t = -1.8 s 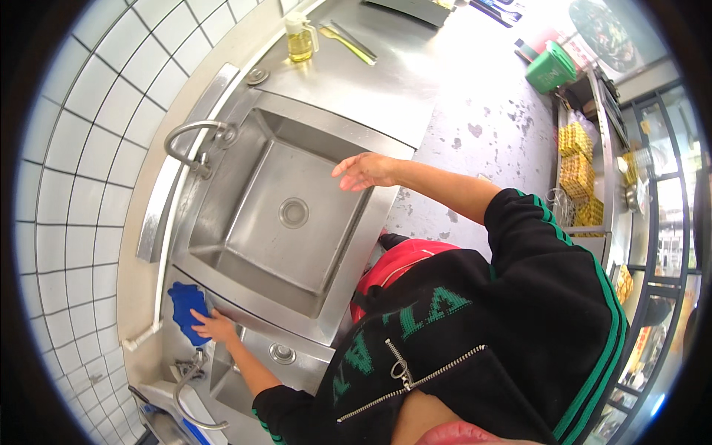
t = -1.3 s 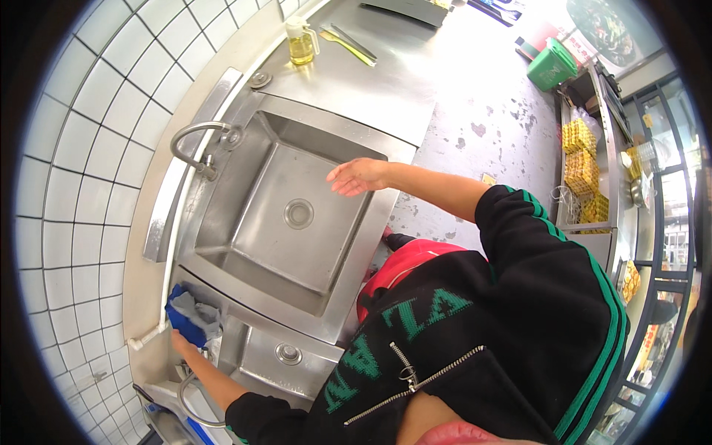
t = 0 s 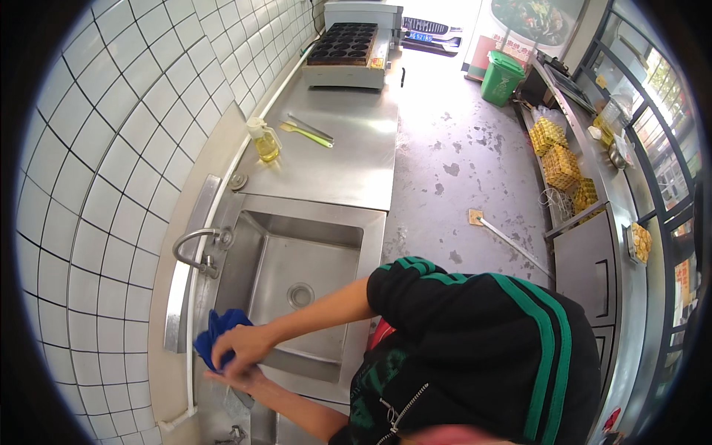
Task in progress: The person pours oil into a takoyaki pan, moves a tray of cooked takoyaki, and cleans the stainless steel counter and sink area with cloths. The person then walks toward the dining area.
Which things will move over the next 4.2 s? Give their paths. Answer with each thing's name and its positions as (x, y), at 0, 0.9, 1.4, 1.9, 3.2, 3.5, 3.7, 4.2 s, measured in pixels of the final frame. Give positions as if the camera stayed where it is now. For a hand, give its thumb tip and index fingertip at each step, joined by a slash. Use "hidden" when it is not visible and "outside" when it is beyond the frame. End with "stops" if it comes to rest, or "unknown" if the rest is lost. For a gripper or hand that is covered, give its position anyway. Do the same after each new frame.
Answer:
blue cleaning cloth: (220, 337) (204, 394) (205, 341) (307, 142) (265, 431) (266, 397) (289, 418) hidden
gray cleaning cloth: (230, 394) (214, 367) (214, 367) (214, 367) hidden hidden hidden hidden
left hand: (202, 366)/(205, 362) (195, 394)/(198, 396) (188, 341)/(191, 351) (318, 134)/(309, 135) outside outside (500, 413)/(495, 405) (565, 387)/(562, 396)
right hand: (224, 369)/(221, 363) (304, 274)/(299, 274) (348, 169)/(345, 166) (328, 127)/(322, 117) (241, 396)/(237, 396) (253, 385)/(233, 371) (310, 425)/(311, 428) outside

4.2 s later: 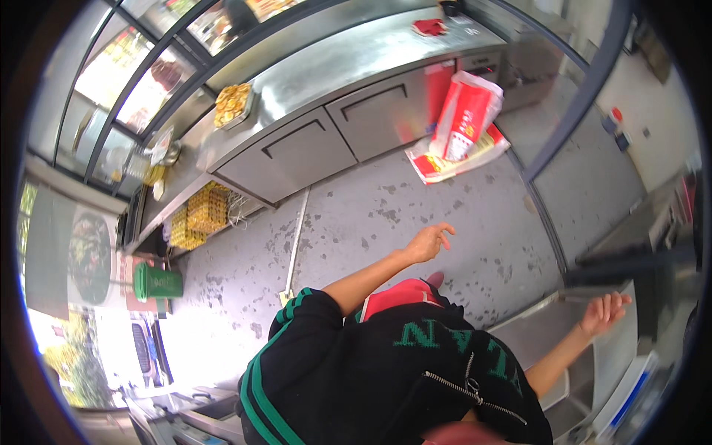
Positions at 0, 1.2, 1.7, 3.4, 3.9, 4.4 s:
left hand: (437, 245)/(451, 237) (578, 81)/(578, 85) (640, 84)/(640, 90) (602, 33)/(601, 34) unknown
right hand: (609, 298)/(610, 281) (630, 132)/(621, 124) (649, 104)/(636, 90) (613, 34)/(611, 33) (590, 9)/(588, 9) outside

